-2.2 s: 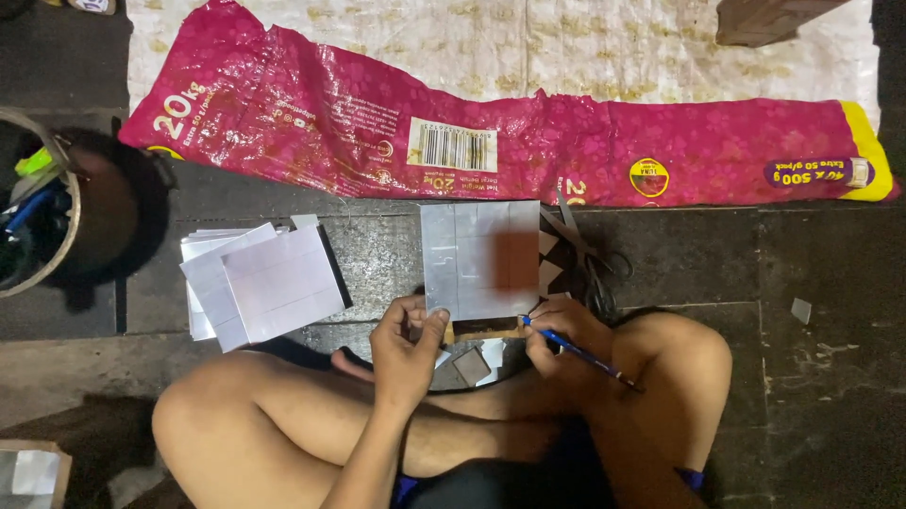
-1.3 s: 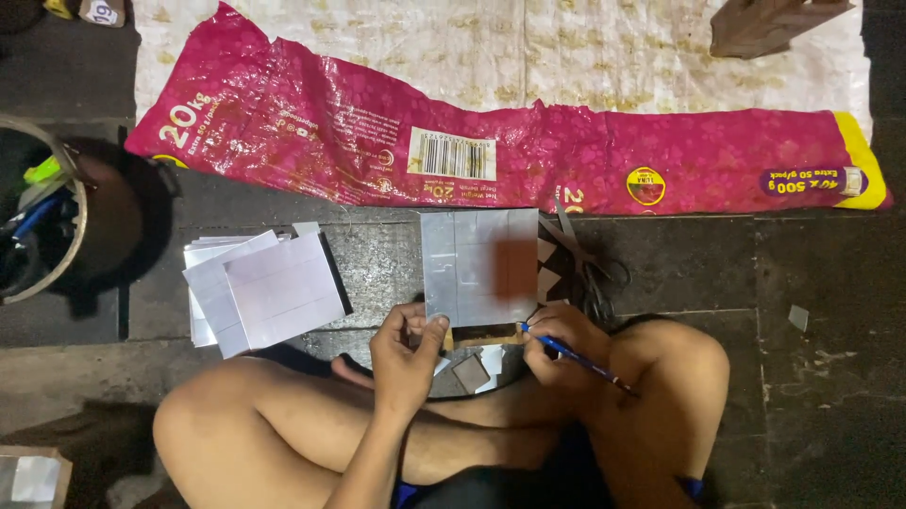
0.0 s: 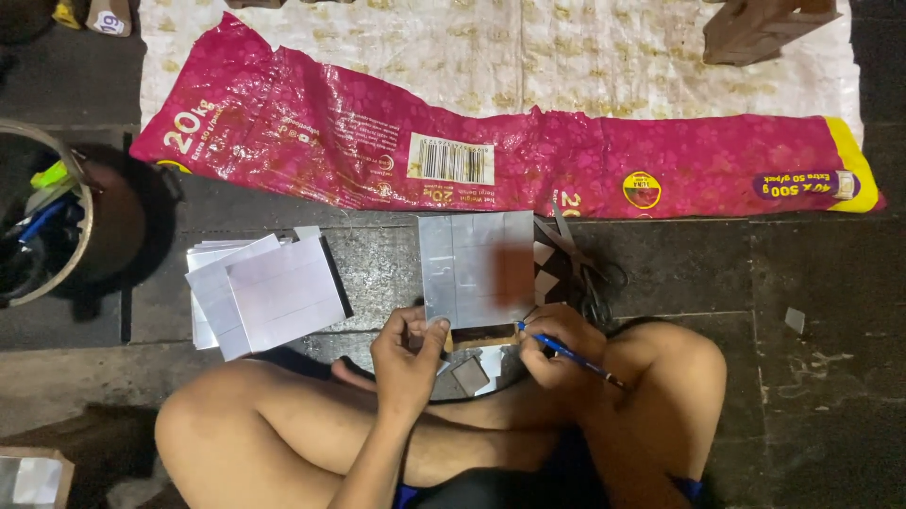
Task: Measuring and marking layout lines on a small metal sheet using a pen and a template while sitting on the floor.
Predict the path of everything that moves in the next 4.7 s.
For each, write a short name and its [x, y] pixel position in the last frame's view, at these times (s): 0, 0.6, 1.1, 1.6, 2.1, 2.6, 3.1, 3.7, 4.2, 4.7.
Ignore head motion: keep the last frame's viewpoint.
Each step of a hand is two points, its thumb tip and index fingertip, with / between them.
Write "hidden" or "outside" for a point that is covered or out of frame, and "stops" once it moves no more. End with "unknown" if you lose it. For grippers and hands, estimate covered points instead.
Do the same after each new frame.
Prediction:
blue pen: [571, 355] [573, 358] [573, 357] [573, 354] [572, 354] [563, 365] [504, 362] [499, 356] stops
right hand: [531, 335]/[527, 332] [531, 331]/[529, 333] [529, 327]/[526, 332] [532, 329]/[528, 332] [532, 328]/[528, 332] [503, 324]/[506, 334] [458, 338]/[458, 341] [455, 337]/[454, 341] [450, 337]/[455, 339] [458, 336]/[460, 338]

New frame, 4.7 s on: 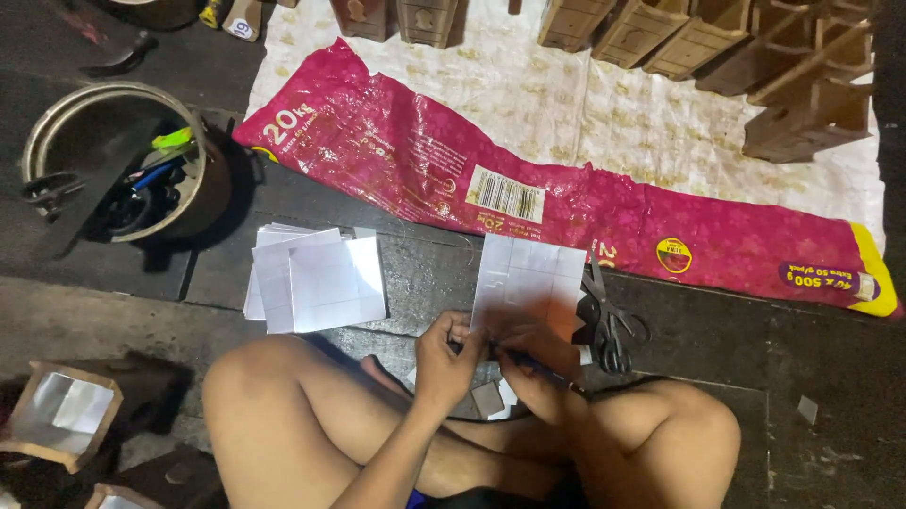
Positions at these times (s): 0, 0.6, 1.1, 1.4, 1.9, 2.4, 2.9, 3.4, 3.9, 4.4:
square metal sheet with grid lines: [527, 293] [526, 292] [524, 291] [527, 291] [546, 345] [525, 394] [504, 406] [519, 408] [520, 389] [522, 387]
blue pen: [538, 369] [601, 394] [586, 355] [585, 354] [643, 339] [629, 397] [606, 402] [600, 397] [600, 388] [607, 377]
left hand: [478, 329]/[478, 327] [481, 327]/[477, 330] [483, 328]/[472, 318] [498, 324]/[484, 313] [507, 327]/[520, 304] [479, 348]/[472, 330] [468, 351]/[467, 340] [476, 354]/[480, 353] [484, 336]/[487, 338] [483, 332]/[485, 338]
right hand: [500, 348]/[502, 350] [573, 334]/[565, 327] [556, 332]/[550, 332] [553, 332]/[553, 336] [613, 320]/[609, 314] [572, 365]/[579, 353] [544, 372]/[559, 364] [550, 364]/[562, 363] [558, 345]/[560, 343] [558, 341]/[564, 355]

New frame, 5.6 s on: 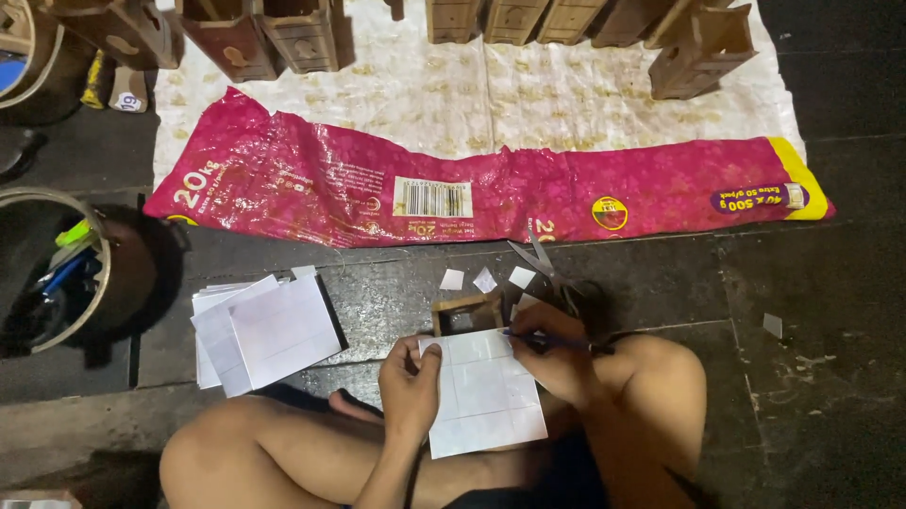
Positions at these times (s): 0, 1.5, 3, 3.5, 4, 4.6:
blue pen: [555, 341] [556, 340] [549, 340] [547, 336] [550, 336] [508, 339]
left hand: [430, 347]/[435, 349] [432, 348]/[430, 366] stops
right hand: [512, 338]/[518, 336] [514, 338]/[517, 334] [512, 337]/[513, 335] [514, 337]/[512, 333] [513, 336]/[512, 336] [474, 337]/[478, 346]

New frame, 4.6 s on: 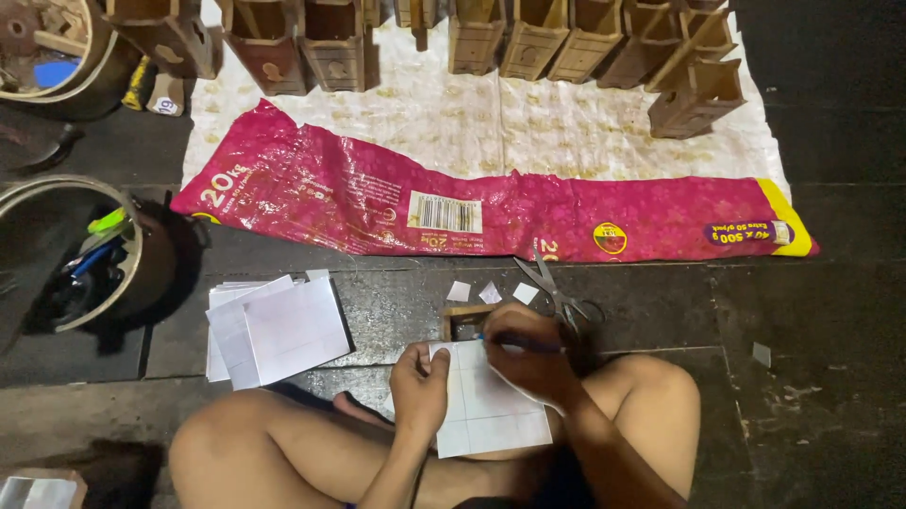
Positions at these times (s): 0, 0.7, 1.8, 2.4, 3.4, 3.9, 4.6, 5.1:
square metal sheet with grid lines: [490, 397] [489, 397] [489, 399] [489, 394] [476, 301] stops
blue pen: [518, 341] [502, 345] [498, 340] [598, 354] [562, 334] [568, 332] [561, 339] [568, 336]
left hand: [439, 352]/[439, 363] [441, 349]/[437, 364] [440, 350]/[443, 360] [438, 350]/[440, 363] [435, 349]/[436, 333] stops
right hand: [486, 338]/[490, 346] [463, 348]/[465, 352] [463, 344]/[462, 352] [538, 339]/[531, 336] [510, 338]/[515, 320] [511, 341]/[516, 330] stops

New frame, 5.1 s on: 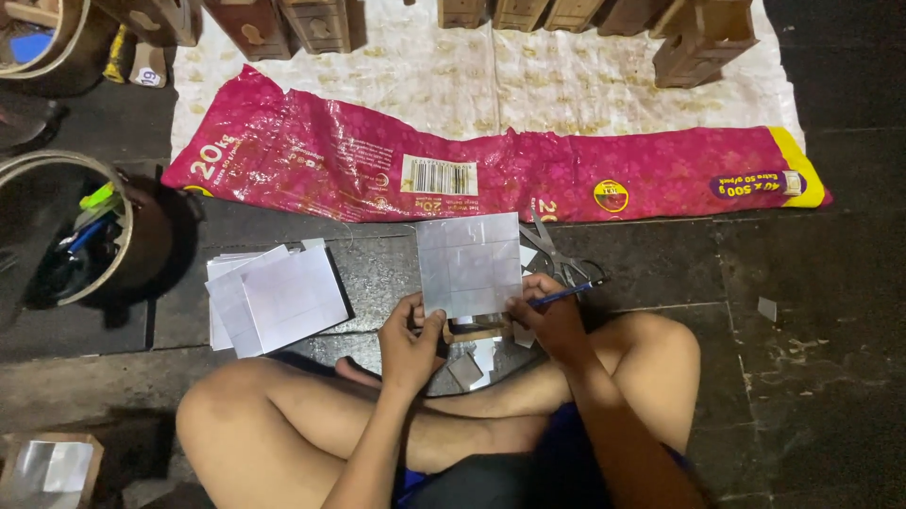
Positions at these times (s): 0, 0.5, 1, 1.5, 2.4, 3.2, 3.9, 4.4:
blue pen: [563, 294] [567, 293] [568, 295] [566, 295] [571, 324] [558, 336] [555, 331] [555, 325]
right hand: [505, 304]/[512, 293] [504, 305]/[510, 294] [501, 305]/[510, 294] [508, 304]/[511, 294] [535, 305]/[538, 301] [511, 319]/[521, 320] [507, 319]/[516, 321] [506, 319]/[513, 318]

